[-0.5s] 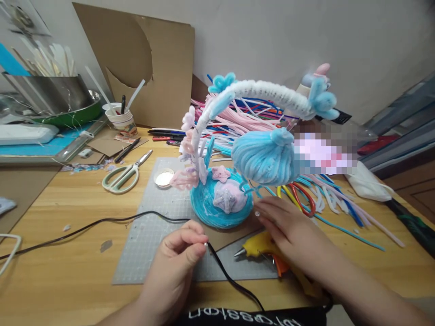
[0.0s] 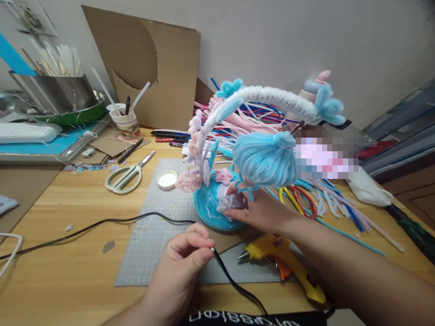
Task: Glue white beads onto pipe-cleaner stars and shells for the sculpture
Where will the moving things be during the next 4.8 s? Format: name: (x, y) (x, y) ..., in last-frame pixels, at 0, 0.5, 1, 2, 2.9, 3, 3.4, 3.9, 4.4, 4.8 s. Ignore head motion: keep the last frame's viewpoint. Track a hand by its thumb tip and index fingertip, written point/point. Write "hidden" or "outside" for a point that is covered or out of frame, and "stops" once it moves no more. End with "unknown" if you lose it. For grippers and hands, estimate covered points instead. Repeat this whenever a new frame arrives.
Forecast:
pale blue pipe-cleaner star: (232, 203) (225, 210) (225, 236) (227, 239) (228, 241) (228, 240) (228, 239) (227, 242) (229, 221) (231, 200)
left hand: (214, 247)/(210, 247) (214, 246)/(210, 246) (207, 253)/(207, 249) (209, 253)/(215, 249) (211, 256)/(218, 253) (211, 256)/(218, 253) (210, 253)/(212, 250) (211, 251)/(215, 255) (193, 253)/(190, 234) (176, 239)/(175, 230)
right hand: (225, 211)/(227, 197) (229, 212)/(235, 217) (229, 243)/(225, 245) (223, 253)/(225, 255) (224, 258)/(221, 258) (223, 257)/(221, 257) (223, 253)/(225, 255) (223, 260)/(220, 260) (234, 225)/(229, 225) (243, 203)/(240, 200)

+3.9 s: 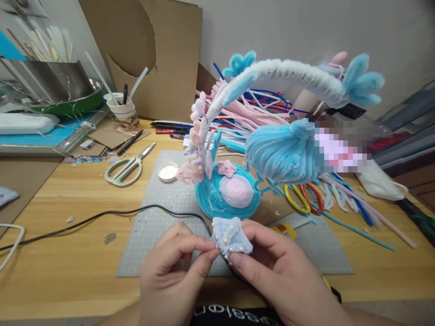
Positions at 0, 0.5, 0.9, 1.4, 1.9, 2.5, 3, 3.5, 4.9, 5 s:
yellow hot glue gun: (287, 231) (287, 231) (287, 231) (282, 241) (281, 241) hidden hidden hidden hidden hidden
pale blue pipe-cleaner star: (230, 236) (233, 214) (234, 193) stops
left hand: (213, 245)/(217, 249) (194, 247)/(191, 228) (176, 232)/(176, 223) (162, 173)/(162, 172) (178, 177)/(175, 174) (176, 175)/(177, 169) unknown
right hand: (226, 255)/(222, 254) (238, 218)/(232, 218) (247, 195)/(244, 192) (296, 268)/(289, 254) (292, 260)/(284, 244) unknown

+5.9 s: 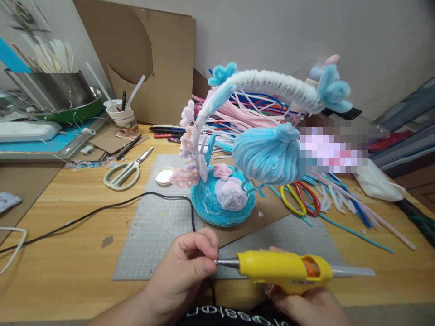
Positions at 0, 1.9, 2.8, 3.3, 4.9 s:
yellow hot glue gun: (287, 270) (287, 271) (286, 269) (298, 267) (285, 237)
white bead: (215, 263) (215, 264) (214, 262) (209, 257) (204, 222)
left hand: (218, 265)/(212, 261) (217, 268)/(212, 263) (216, 264)/(210, 262) (211, 258)/(205, 256) (205, 226)/(199, 218)
right hand: (263, 286)/(255, 277) (263, 283)/(260, 286) (265, 285)/(259, 284) (283, 295)/(271, 282) unknown

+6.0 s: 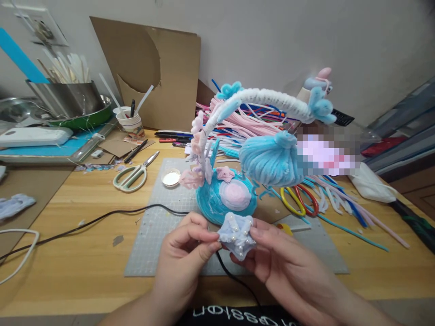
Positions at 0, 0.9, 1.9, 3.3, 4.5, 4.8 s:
pale blue pipe-cleaner star: (236, 235) (236, 234) (239, 237) (239, 237) (234, 231) (244, 230)
left hand: (220, 241)/(216, 241) (219, 243)/(219, 246) (221, 242)/(223, 246) (218, 242)/(222, 245) (221, 218)/(220, 206) (225, 217)/(228, 204)
right hand: (249, 228)/(242, 225) (248, 230)/(245, 232) (252, 234)/(246, 235) (251, 235)/(248, 237) (244, 217)/(235, 210) (255, 218)/(246, 211)

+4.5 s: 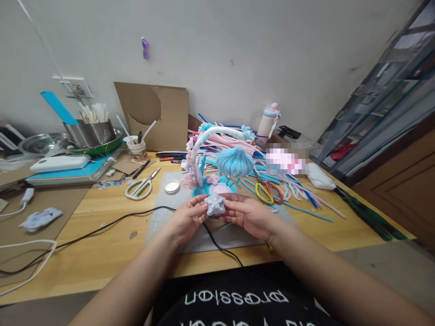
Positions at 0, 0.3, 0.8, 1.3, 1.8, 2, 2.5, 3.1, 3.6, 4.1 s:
pale blue pipe-cleaner star: (215, 205) (220, 201) (219, 208) (220, 208) (217, 210) (218, 211) (217, 200) (216, 195) stops
left hand: (209, 203)/(208, 197) (210, 199)/(213, 192) (214, 211)/(216, 198) (217, 215)/(218, 200) (218, 215)/(217, 202) (218, 217)/(218, 202) (201, 193)/(206, 192) (194, 192)/(195, 190) (154, 177)/(149, 175) (149, 173)/(143, 170)
right hand: (222, 198)/(218, 196) (229, 198)/(224, 196) (225, 211)/(227, 201) (226, 212)/(228, 202) (223, 215)/(224, 205) (222, 215)/(224, 205) (225, 196)/(222, 193) (219, 193)/(218, 190) (258, 209)/(260, 218) (257, 235)/(261, 233)

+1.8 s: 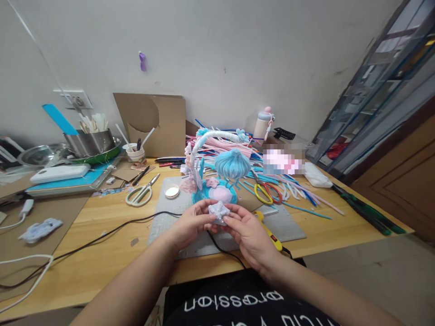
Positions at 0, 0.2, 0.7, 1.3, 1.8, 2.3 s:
yellow hot glue gun: (264, 224) (264, 224) (264, 224) (264, 224) (264, 224) (253, 223)
pale blue pipe-cleaner star: (218, 212) (218, 213) (218, 202) (217, 197) stops
left hand: (219, 217)/(218, 203) (219, 218)/(219, 204) (202, 196)/(207, 195) (195, 196)/(195, 194) (155, 182)/(150, 181) (150, 179)/(144, 176)
right hand: (223, 216)/(225, 206) (223, 216)/(225, 206) (225, 198)/(222, 195) (220, 195)/(218, 193) (258, 210)/(261, 219) (259, 236)/(263, 233)

